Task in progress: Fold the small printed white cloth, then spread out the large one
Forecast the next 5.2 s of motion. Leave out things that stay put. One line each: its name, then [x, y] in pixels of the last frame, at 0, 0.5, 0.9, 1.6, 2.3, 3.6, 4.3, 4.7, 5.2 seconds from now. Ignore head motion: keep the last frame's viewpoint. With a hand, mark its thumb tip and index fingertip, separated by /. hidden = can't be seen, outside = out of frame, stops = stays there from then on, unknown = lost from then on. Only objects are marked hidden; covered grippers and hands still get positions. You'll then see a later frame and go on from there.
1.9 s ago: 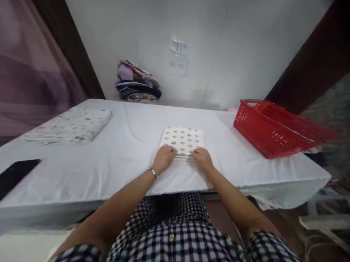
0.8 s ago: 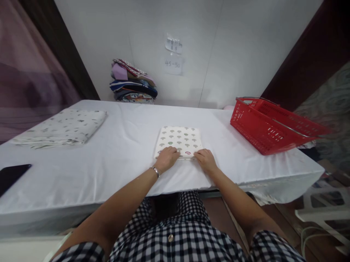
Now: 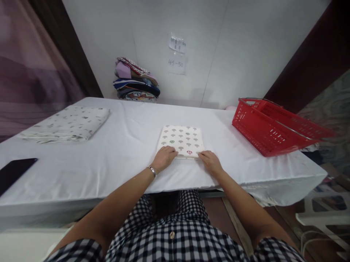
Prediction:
small folded printed white cloth: [180, 141] [181, 142] [180, 142] [180, 140] [179, 141] [164, 135] stops
left hand: [175, 154]/[177, 155] [161, 154]/[164, 153] [157, 154]/[160, 154] [171, 148]/[170, 143] [169, 146]/[166, 140] [173, 145]/[174, 148] [173, 147]/[173, 148] [172, 148]/[176, 148] [174, 147]/[179, 146]
right hand: [202, 158]/[197, 155] [202, 158]/[197, 156] [202, 158]/[197, 156] [184, 151]/[184, 147] [182, 133]/[184, 129] [187, 146]/[185, 142] stops

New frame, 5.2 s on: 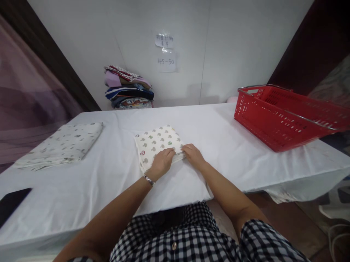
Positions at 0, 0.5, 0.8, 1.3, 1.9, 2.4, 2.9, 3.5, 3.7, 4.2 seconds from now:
left hand: [170, 157]/[176, 155] [179, 153]/[184, 152] [183, 150]/[185, 148] [184, 151]/[186, 152] [186, 153]/[187, 152] [186, 155]/[188, 149] [186, 153]/[187, 150] [185, 153]/[188, 152] [185, 152]/[187, 152] [180, 156]/[181, 156]
right hand: [186, 152]/[179, 150] [188, 150]/[183, 147] [190, 151]/[184, 145] [190, 151]/[188, 149] [189, 152]/[187, 152] stops

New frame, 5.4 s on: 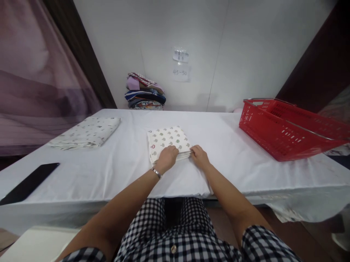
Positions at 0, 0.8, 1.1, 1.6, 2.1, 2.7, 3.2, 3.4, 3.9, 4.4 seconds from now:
left hand: [175, 153]/[176, 155] [161, 160]/[162, 157] [157, 161]/[159, 161] [172, 157]/[172, 156] [173, 154]/[173, 156] [170, 161]/[172, 159] [162, 163]/[165, 158] [150, 158]/[152, 159] [156, 157]/[155, 160] [162, 158]/[162, 167]
right hand: [193, 153]/[189, 150] [194, 153]/[191, 151] [194, 153]/[191, 151] [186, 154]/[182, 152] [185, 153]/[182, 153] [186, 157]/[182, 156] [174, 153]/[173, 148] [176, 150]/[176, 146] [183, 145]/[185, 139] unknown

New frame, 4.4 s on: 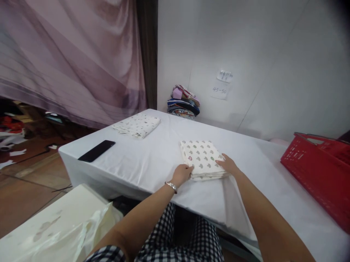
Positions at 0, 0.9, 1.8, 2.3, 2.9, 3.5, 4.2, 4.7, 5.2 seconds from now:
small folded printed white cloth: [203, 157] [203, 158] [200, 160] [199, 161] [199, 160] [198, 159] [198, 160] stops
left hand: [191, 166]/[189, 174] [185, 150]/[182, 145] [183, 166]/[182, 160] [193, 175]/[196, 171] [200, 178]/[203, 174] [213, 183]/[213, 181] [212, 181]/[215, 180] [203, 179]/[205, 178] [170, 166]/[172, 164]

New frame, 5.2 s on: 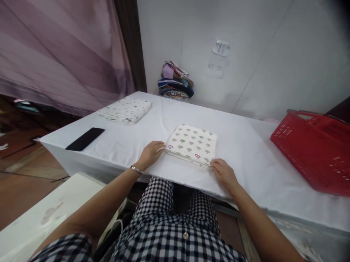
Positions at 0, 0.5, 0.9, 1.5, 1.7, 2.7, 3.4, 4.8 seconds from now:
left hand: [165, 149]/[167, 147] [179, 150]/[181, 148] [176, 150]/[178, 149] [175, 148]/[177, 148] [174, 149]/[177, 149] [185, 159]/[191, 153] [195, 148]/[196, 143] [212, 146]/[212, 140]
right hand: [213, 166]/[209, 164] [200, 161]/[198, 158] [201, 160]/[197, 158] [204, 157]/[201, 156] [204, 159]/[200, 158] [185, 161]/[188, 148] [218, 142]/[215, 143] [217, 138]/[216, 141]

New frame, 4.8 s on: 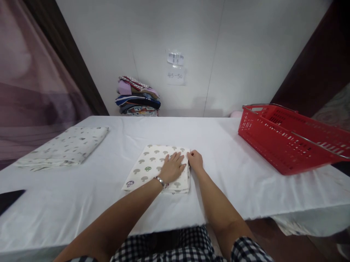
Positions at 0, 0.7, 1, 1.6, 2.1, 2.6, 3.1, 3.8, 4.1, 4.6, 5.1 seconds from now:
left hand: [184, 165]/[184, 157] [186, 164]/[186, 155] [186, 164]/[186, 155] [182, 161]/[185, 155] [183, 160]/[185, 155] [184, 161]/[186, 154] [186, 163]/[187, 155] [182, 158]/[183, 152] stops
right hand: [189, 153]/[188, 157] [189, 150]/[189, 154] [189, 149]/[189, 154] [184, 156]/[187, 162] [187, 160]/[189, 165] [187, 152]/[187, 156] [186, 149]/[189, 151] [188, 150]/[189, 155] [187, 156]/[188, 160] [188, 156]/[189, 161] [184, 147]/[186, 149]

